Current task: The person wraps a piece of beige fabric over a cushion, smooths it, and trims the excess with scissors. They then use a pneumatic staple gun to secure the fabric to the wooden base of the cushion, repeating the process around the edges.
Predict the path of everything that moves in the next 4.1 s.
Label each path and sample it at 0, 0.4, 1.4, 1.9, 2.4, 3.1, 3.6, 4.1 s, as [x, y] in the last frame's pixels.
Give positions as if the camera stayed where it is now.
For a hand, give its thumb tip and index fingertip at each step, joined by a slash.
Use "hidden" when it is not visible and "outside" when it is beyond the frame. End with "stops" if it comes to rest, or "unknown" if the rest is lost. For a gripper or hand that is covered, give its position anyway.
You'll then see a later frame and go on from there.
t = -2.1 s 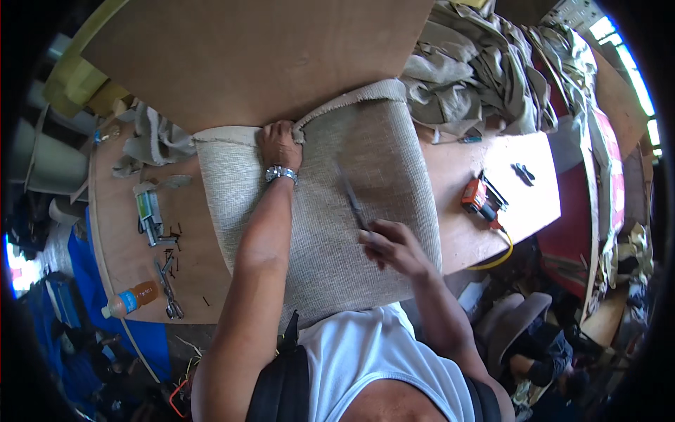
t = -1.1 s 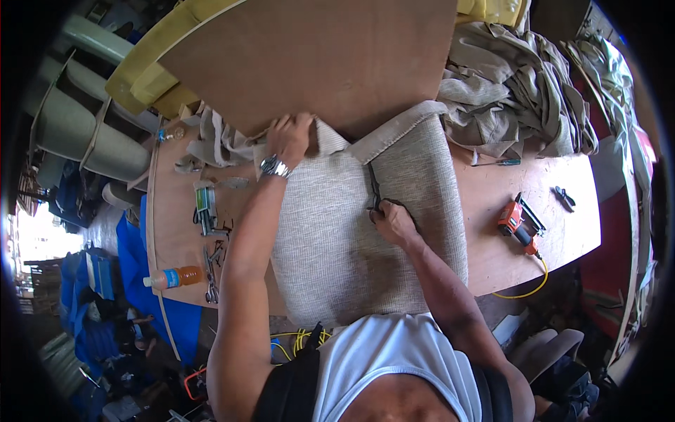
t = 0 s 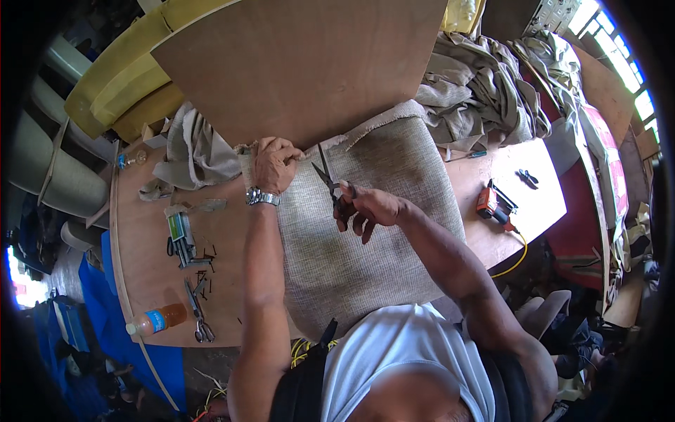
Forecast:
black scissors: [332, 188] [320, 194] [317, 196] [325, 198] [314, 201] [290, 183] [283, 192] [280, 195]
left hand: [293, 160]/[297, 155] [297, 168]/[299, 170] [290, 177]/[295, 180] [287, 168]/[294, 157] [261, 157]/[263, 144] [271, 155]/[266, 143] [265, 174]/[266, 167] [266, 176]/[268, 170]
right hand: [344, 181]/[340, 218] [314, 193]/[329, 222] [312, 201]/[327, 224] [322, 205]/[333, 219] [320, 198]/[317, 228] [297, 169]/[294, 210] [276, 196]/[294, 225] [274, 205]/[282, 223]

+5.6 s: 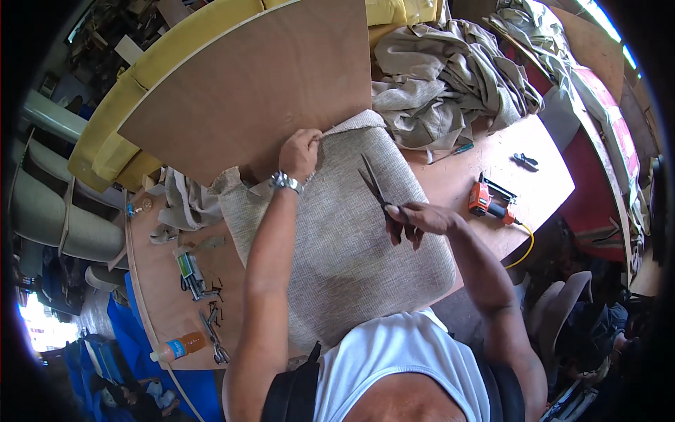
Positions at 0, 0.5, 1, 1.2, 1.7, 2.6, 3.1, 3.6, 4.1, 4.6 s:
black scissors: [382, 200] [369, 178] [374, 184] [372, 183] [409, 189] [382, 150] [391, 156] [384, 160] [449, 203] [462, 255]
left hand: [318, 143]/[318, 137] [347, 182]/[349, 174] [355, 187]/[354, 182] [354, 186]/[351, 180] [353, 156]/[330, 141] [363, 152]/[363, 146] [370, 163]/[370, 157] [370, 165]/[367, 163] [331, 134]/[319, 121] [362, 312]/[365, 303]
right hand: [391, 207]/[392, 235] [367, 187]/[389, 199] [371, 193]/[390, 199] [369, 191]/[389, 197] [413, 203]/[426, 214] [380, 161]/[407, 178] [394, 177]/[413, 171] [387, 173]/[402, 182] [436, 221]/[446, 221] [454, 269]/[458, 267]

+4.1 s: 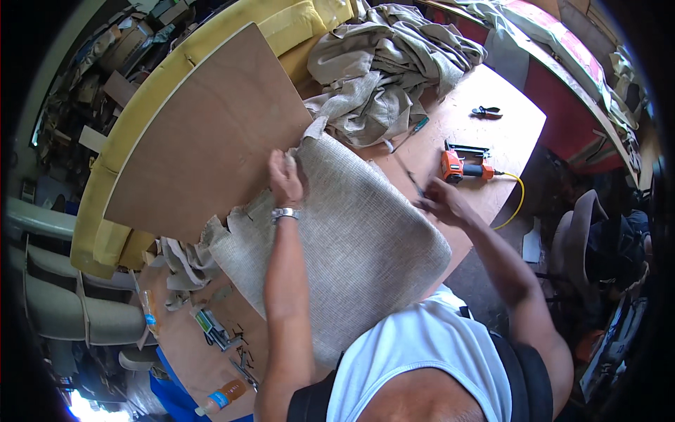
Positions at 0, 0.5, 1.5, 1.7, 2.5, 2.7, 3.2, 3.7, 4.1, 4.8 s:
black scissors: [415, 183] [455, 225] [453, 217] stops
beige fabric cushion cover: [327, 237] [326, 256] [326, 264] [320, 264] [313, 244] [314, 234] [311, 227] [327, 230] [331, 201] [323, 216]
left hand: [286, 162]/[273, 154] [368, 312]/[367, 303] [266, 313]/[272, 308] [276, 303]/[253, 304] [307, 256]/[275, 248] [311, 246]/[279, 239] [313, 241]/[281, 234] [292, 229]/[268, 224] [294, 227]/[275, 219] [293, 226]/[275, 219]
right hand: [410, 204]/[421, 200] [453, 242]/[457, 239] [395, 215]/[398, 179] [395, 220]/[399, 180] [407, 243]/[407, 190] [397, 245]/[403, 182] [360, 248]/[344, 209] [350, 266]/[329, 247] [404, 242]/[402, 206] [293, 188]/[287, 161]

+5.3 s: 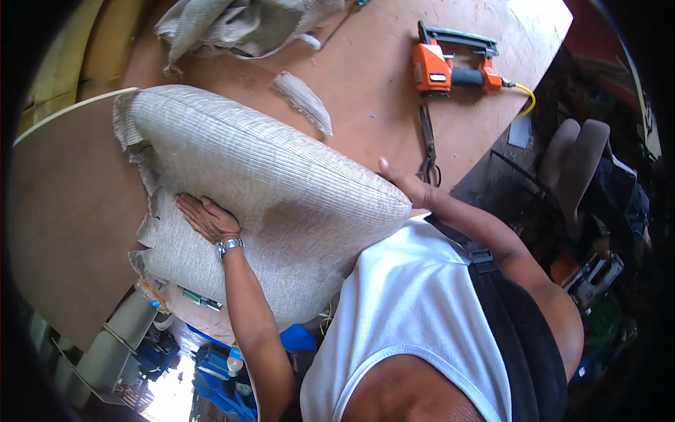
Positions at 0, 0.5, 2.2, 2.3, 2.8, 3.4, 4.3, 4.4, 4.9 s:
beige fabric cushion cover: [258, 206] [246, 205] [241, 217] [242, 211] [240, 212] [241, 222] [246, 202] [246, 201] [262, 204]
left hand: [204, 198]/[180, 195] [208, 193]/[184, 191] [212, 276]/[213, 258] [217, 264]/[218, 244] [158, 239]/[169, 244] [235, 291]/[233, 269] [225, 203]/[199, 199] [220, 200]/[195, 193] [195, 168]/[192, 167]
right hand: [378, 153]/[352, 177] [314, 213]/[313, 131] [199, 184]/[186, 161] [200, 185]/[185, 163] [204, 187]/[189, 167] [200, 179]/[181, 161] [205, 186]/[188, 168] [202, 184]/[186, 167] [337, 193]/[323, 114]

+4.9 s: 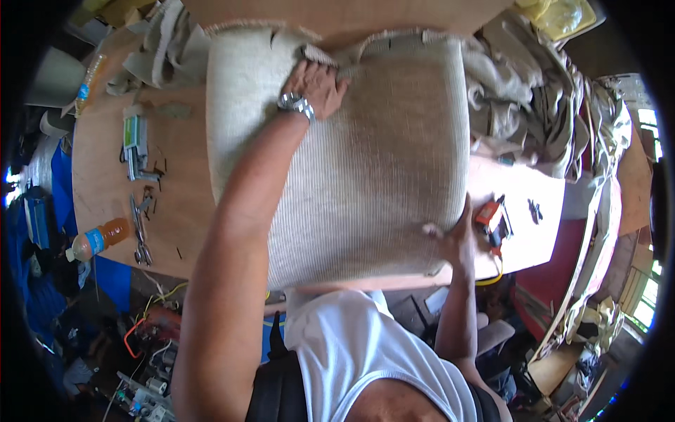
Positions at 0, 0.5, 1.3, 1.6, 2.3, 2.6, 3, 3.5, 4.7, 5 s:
beige fabric cushion cover: [348, 164] [349, 196] [355, 198] [350, 200] [350, 219] [352, 216] [347, 202] [349, 200] [341, 191] [343, 190]
left hand: [346, 79]/[329, 71] [352, 117]/[336, 92] [374, 92]/[369, 71] [329, 114]/[347, 62] [373, 306]/[353, 280] [368, 240]/[351, 211] [363, 175]/[345, 148] [355, 179]/[353, 144] [340, 123]/[338, 102] [313, 90]/[293, 94]
right hand: [421, 220]/[467, 181] [430, 257]/[452, 228] [348, 216]/[346, 182] [343, 155]/[349, 122] [350, 147]/[348, 116] [343, 150]/[339, 125] [334, 151]/[332, 129] [346, 195]/[347, 162] [338, 132]/[344, 103] [331, 131]/[339, 103]

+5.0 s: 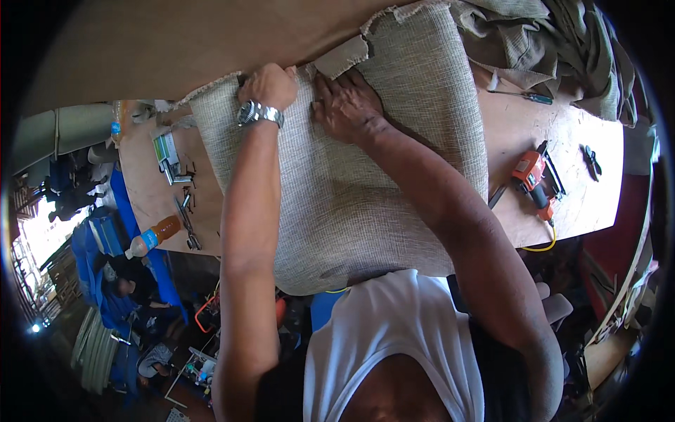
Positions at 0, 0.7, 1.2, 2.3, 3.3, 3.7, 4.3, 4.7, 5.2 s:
beige fabric cushion cover: [348, 158] [345, 153] [342, 158] [354, 159] [353, 142] [362, 151] [357, 152] [354, 154] [355, 160]
orange pneumatic staple gun: [536, 179] [536, 179] [536, 179] [536, 179] [590, 126] [338, 51] [320, 38] [316, 40] [327, 36]
left hand: [291, 70]/[278, 79] [297, 79]/[289, 80] [317, 110]/[313, 102] [339, 95]/[308, 73] [358, 79]/[330, 72] [359, 72]/[336, 68] [349, 65]/[328, 62] [346, 63]/[317, 54] [346, 67]/[317, 57]
right hand: [318, 103]/[322, 73] [318, 100]/[322, 82] [322, 108]/[327, 88] [499, 126]/[498, 98] [591, 180]/[598, 146] [367, 72]/[371, 37] [347, 49]/[350, 23] [343, 52]/[347, 26] [350, 53]/[353, 25]

